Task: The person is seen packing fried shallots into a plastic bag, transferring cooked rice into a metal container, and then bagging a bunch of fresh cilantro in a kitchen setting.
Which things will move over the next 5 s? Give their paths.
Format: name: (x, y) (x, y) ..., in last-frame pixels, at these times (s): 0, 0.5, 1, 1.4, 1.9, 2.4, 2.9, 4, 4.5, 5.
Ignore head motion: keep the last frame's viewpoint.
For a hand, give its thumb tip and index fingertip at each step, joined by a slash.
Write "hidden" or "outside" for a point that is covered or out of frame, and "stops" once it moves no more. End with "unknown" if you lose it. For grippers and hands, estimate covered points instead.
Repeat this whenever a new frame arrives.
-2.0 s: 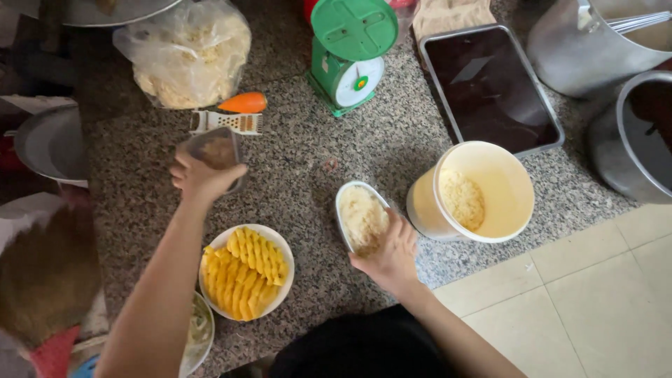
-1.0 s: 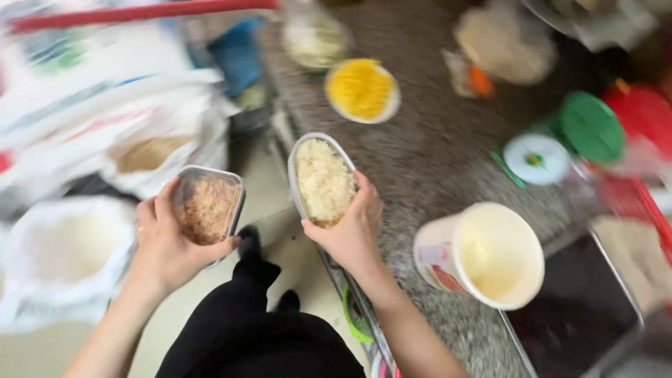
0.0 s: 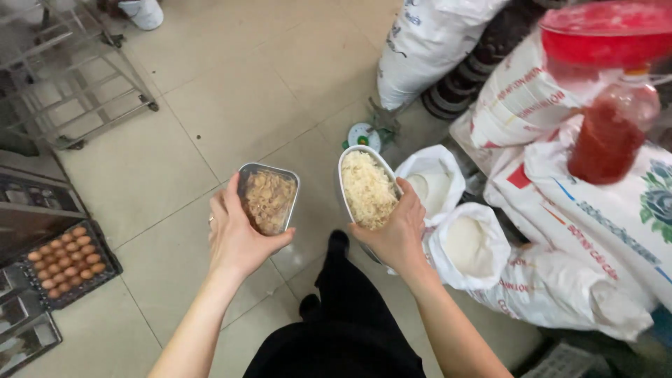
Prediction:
small rectangular container of fried shallots: (268, 200) outside outside outside outside outside outside outside outside outside
oval metal container of rice: (369, 190) outside outside outside outside outside outside outside outside outside
left hand: (294, 230)/(237, 170) (252, 8)/outside outside outside outside outside outside outside outside outside
right hand: (353, 228)/(400, 177) (302, 4)/outside outside outside outside outside outside outside outside outside

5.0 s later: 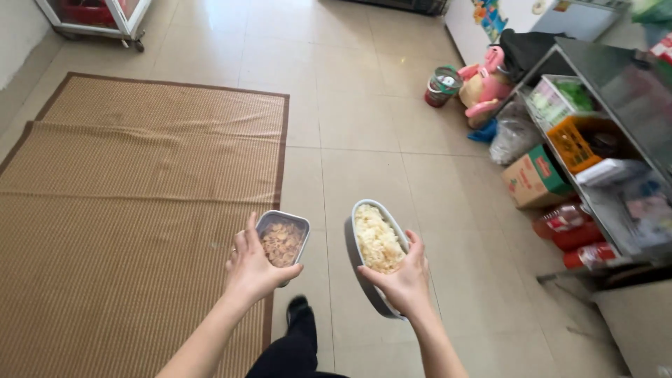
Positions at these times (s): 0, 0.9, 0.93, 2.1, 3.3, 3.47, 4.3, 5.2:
small rectangular container of fried shallots: (281, 240) (286, 0) outside outside outside outside outside hidden
oval metal container of rice: (378, 244) outside outside outside outside outside outside hidden
left hand: (302, 276)/(251, 218) (300, 18)/outside (295, 16)/outside outside outside outside outside outside
right hand: (364, 279)/(412, 238) (326, 3)/outside outside outside outside outside outside outside

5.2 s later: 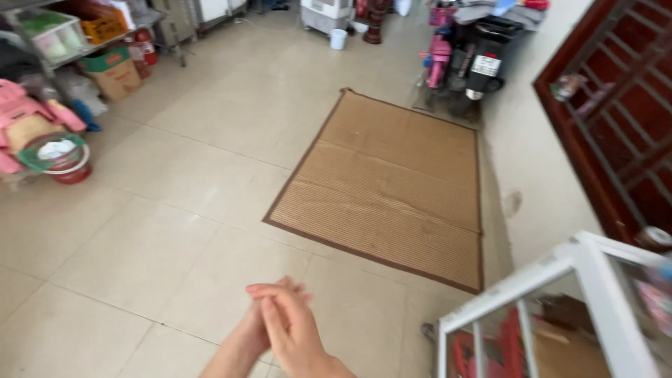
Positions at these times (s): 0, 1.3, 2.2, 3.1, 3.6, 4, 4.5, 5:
left hand: (284, 288)/(301, 287) (246, 48)/(249, 47) outside outside outside outside outside outside
right hand: (273, 295)/(257, 289) (295, 58)/(300, 58) (331, 7)/(332, 11) outside outside outside outside outside

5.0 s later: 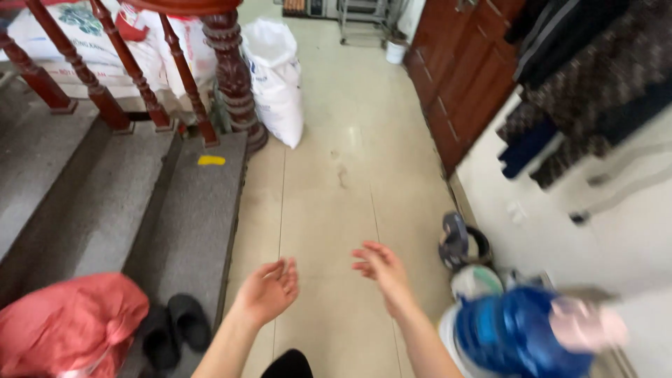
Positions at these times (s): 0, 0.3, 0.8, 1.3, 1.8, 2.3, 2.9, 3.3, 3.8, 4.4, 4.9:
left hand: (277, 265)/(284, 260) (278, 167)/(282, 163) (346, 55)/(349, 53) (315, 6)/(317, 5) outside outside outside outside outside outside outside
right hand: (369, 253)/(364, 245) (364, 146)/(361, 145) (413, 62)/(412, 66) outside outside outside outside outside outside outside outside

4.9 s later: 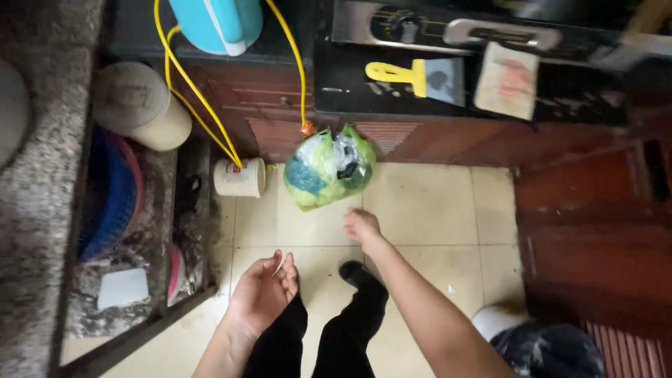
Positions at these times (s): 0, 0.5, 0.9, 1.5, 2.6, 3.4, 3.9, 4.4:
clear plastic bag: hidden (342, 151) (361, 147) outside outside hidden hidden hidden
left hand: (274, 263)/(279, 256) (277, 304)/(283, 296) (314, 273)/(319, 265) outside outside unknown
right hand: (352, 215)/(348, 212) (350, 162)/(352, 149) (377, 173)/(377, 165) (276, 364)/(243, 358) outside unknown

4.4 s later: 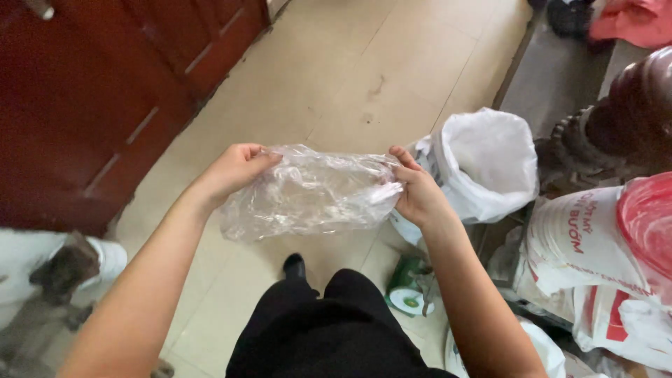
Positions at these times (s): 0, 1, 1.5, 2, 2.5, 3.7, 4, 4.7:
clear plastic bag: (313, 192) outside outside outside outside outside outside outside
left hand: (276, 156)/(278, 156) outside outside outside outside outside outside outside
right hand: (391, 172)/(394, 151) outside outside outside outside outside outside outside

